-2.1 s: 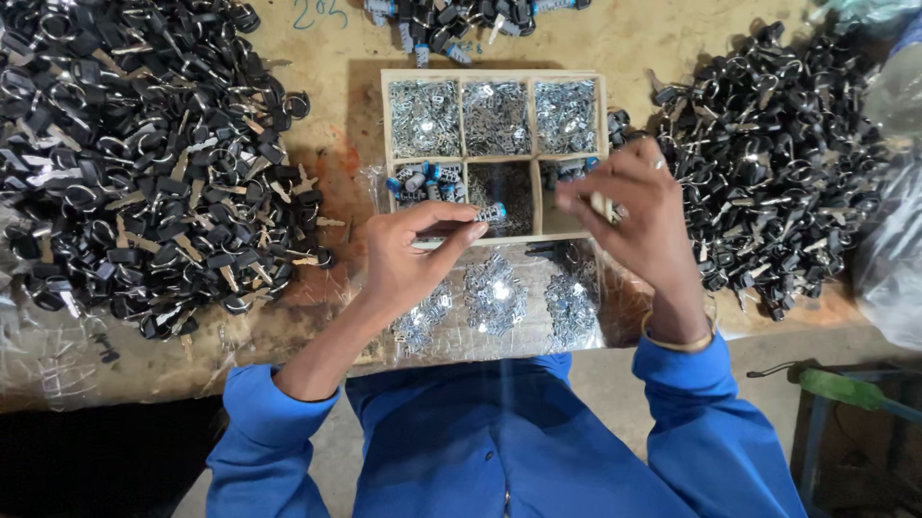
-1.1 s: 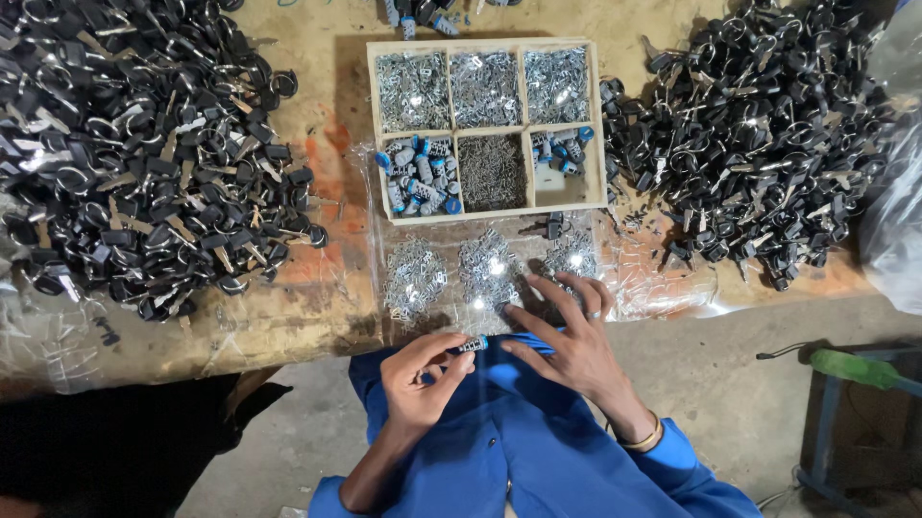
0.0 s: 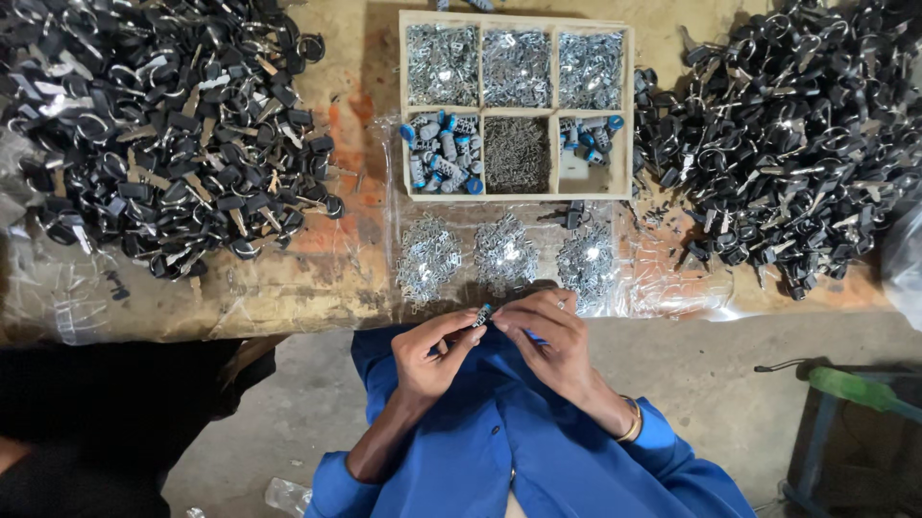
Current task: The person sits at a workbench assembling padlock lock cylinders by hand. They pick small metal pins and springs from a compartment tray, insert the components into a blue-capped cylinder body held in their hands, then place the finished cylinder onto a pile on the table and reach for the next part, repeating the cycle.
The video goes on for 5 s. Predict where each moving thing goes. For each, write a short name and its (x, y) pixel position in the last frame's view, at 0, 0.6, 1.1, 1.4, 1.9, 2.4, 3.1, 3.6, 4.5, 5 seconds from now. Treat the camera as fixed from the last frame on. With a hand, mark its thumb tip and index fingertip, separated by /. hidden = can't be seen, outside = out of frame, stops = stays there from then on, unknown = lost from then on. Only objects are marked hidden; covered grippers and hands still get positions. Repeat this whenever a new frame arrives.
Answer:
blue-capped lock cylinder: (480, 317) (452, 309) (475, 315) (486, 314) (488, 313) (459, 312) (476, 314) stops
left hand: (478, 331)/(471, 314) (445, 325)/(439, 312) (472, 331)/(463, 315) (485, 330)/(477, 311) (483, 330)/(477, 312) (455, 330)/(447, 314) (473, 330)/(465, 313) (477, 338)/(474, 323) (478, 338)/(469, 321) (475, 335)/(468, 318)
right hand: (499, 323)/(498, 315) (474, 325)/(468, 290) (516, 315)/(510, 300) (509, 319)/(509, 311) (497, 324)/(508, 306) (480, 308)/(474, 281) (494, 322)/(507, 306) (497, 334)/(502, 326) (537, 328)/(542, 306) (546, 338)/(532, 323)

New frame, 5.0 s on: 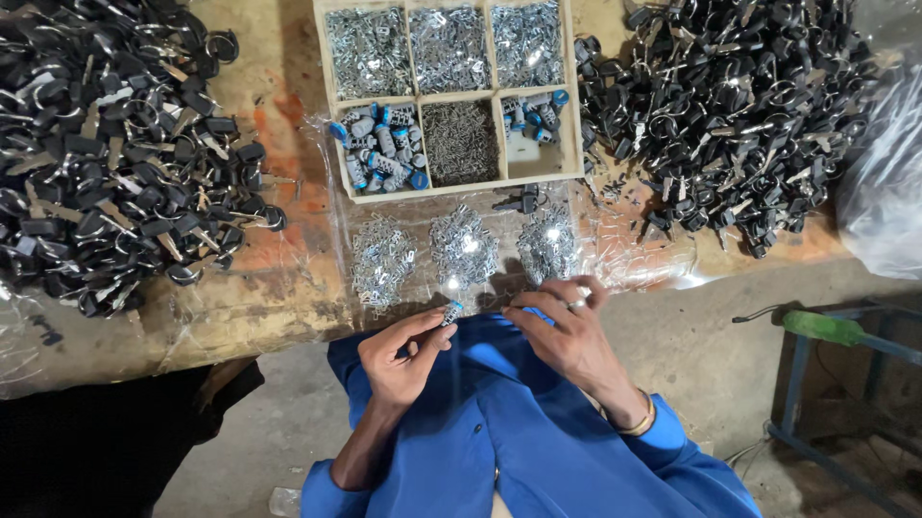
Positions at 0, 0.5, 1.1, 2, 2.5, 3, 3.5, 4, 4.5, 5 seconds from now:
blue-capped lock cylinder: (451, 312) (454, 310) (459, 311) (445, 313) (425, 312) (438, 310) (442, 312) (403, 317) (431, 313) (440, 315)
left hand: (448, 331)/(439, 315) (456, 326)/(445, 312) (456, 328)/(447, 316) (442, 331)/(435, 316) (426, 330)/(413, 316) (433, 330)/(426, 314) (435, 328)/(431, 316) (404, 336)/(392, 325) (435, 330)/(421, 318) (438, 331)/(431, 324)
right hand: (520, 325)/(504, 313) (472, 320)/(473, 314) (468, 326)/(472, 315) (481, 324)/(479, 317) (456, 333)/(453, 310) (464, 322)/(459, 314) (454, 323)/(460, 310) (430, 329)/(418, 302) (453, 323)/(442, 313) (450, 333)/(445, 307)

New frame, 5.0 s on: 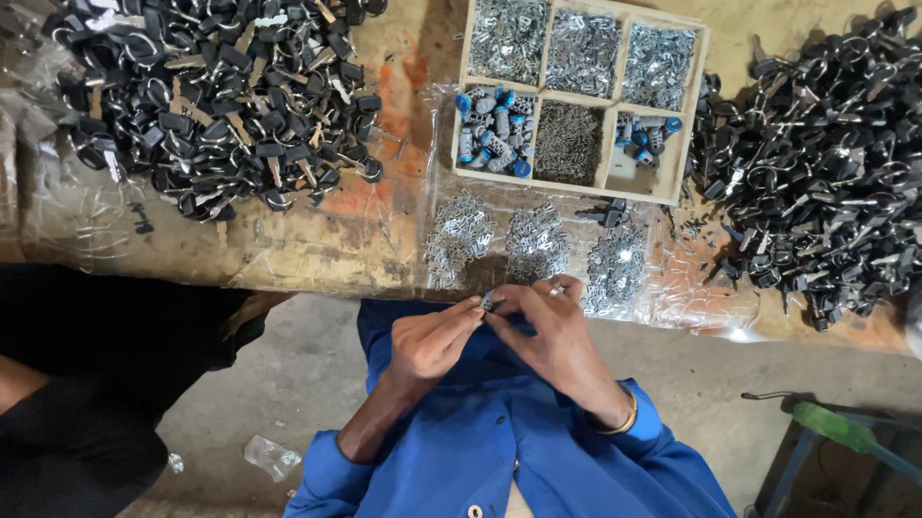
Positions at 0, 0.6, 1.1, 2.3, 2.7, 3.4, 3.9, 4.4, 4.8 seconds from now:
blue-capped lock cylinder: (487, 302) (495, 306) (501, 309) (505, 334) hidden hidden hidden hidden hidden
left hand: (479, 318)/(476, 309) (494, 334)/(508, 321) (498, 313)/(497, 299) (507, 335)/(499, 316) (514, 339)/(501, 311) (537, 263)/(531, 246) (610, 170)/(621, 163) (617, 159)/(652, 130) (542, 172)/(568, 153)
right hand: (492, 322)/(496, 295) (502, 345)/(514, 324) (611, 221)/(627, 209) (538, 338)/(535, 324) (709, 210)/(718, 199) (666, 217)/(676, 191) (659, 208)/(663, 178) (672, 185)/(679, 155) (681, 207)/(703, 178)

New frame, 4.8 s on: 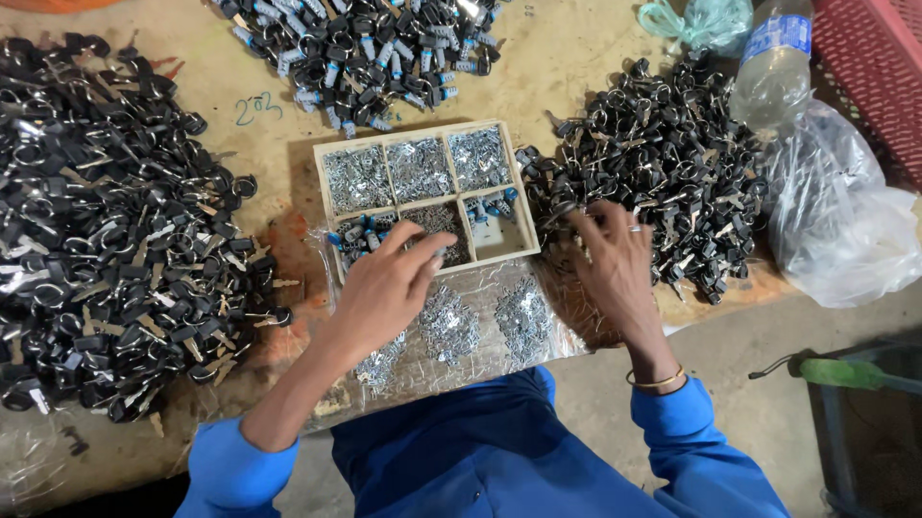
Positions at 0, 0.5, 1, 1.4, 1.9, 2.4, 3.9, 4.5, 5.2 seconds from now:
black-headed key set: hidden hidden (582, 277) (497, 276) (486, 280) stops
left hand: (435, 262)/(450, 241) (439, 271)/(438, 254) (436, 270)/(428, 250) (436, 265)/(428, 247) (428, 255)/(420, 238) (423, 256)/(419, 237) (432, 265)/(426, 248) stops
right hand: (568, 244)/(573, 217) (555, 250)/(550, 230) (553, 271)/(572, 265) (509, 288)/(509, 266) (460, 252)/(465, 240) (458, 246)/(453, 234) (454, 247)/(454, 234) (446, 250)/(444, 244) (445, 256)/(438, 248)

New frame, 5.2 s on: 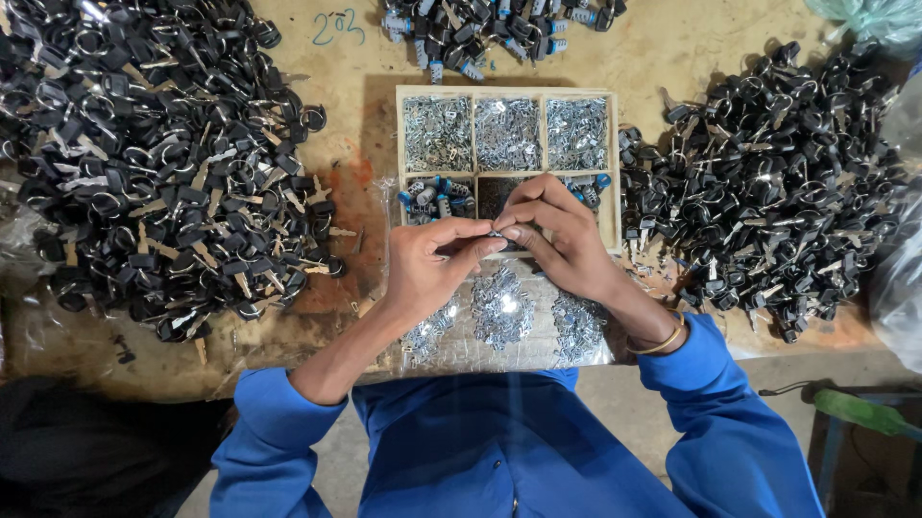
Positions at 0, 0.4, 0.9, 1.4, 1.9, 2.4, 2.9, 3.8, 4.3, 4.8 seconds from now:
right hand: (508, 233)/(503, 223) (513, 236)/(505, 223) (514, 243)/(507, 223) (536, 205)/(530, 189) (521, 218)/(520, 212) (509, 229)/(506, 217) (518, 232)/(510, 217) (520, 211)/(523, 201) (522, 229)/(522, 213) (554, 206)/(525, 163)

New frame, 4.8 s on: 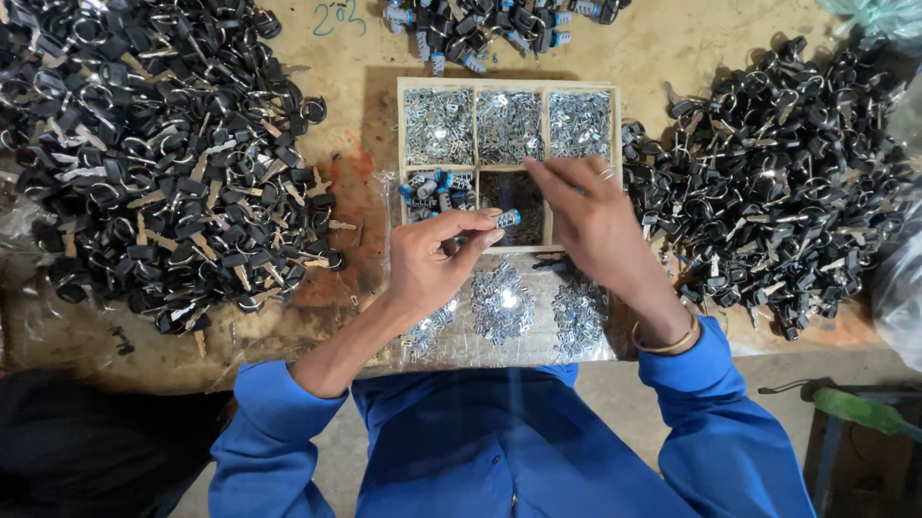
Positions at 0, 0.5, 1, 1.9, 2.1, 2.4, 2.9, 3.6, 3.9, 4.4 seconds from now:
blue-capped lock cylinder: (506, 220) (497, 217) (467, 320) (481, 356) (483, 357) (484, 357) (413, 357) (481, 354) stops
left hand: (494, 232)/(492, 221) (488, 226)/(482, 217) (458, 331)/(448, 322) (478, 371)/(469, 358) (479, 371)/(470, 355) (481, 374)/(473, 360) (413, 372)/(399, 360) (481, 371)/(470, 357) stops
right hand: (556, 201)/(526, 157) (572, 280)/(571, 270) (539, 366)/(552, 347) (510, 360)/(511, 352) (504, 362)/(508, 354) (498, 361)/(507, 355) (464, 372)/(451, 348) (507, 362)/(503, 355) (498, 364)/(506, 355) (506, 367)/(503, 341)

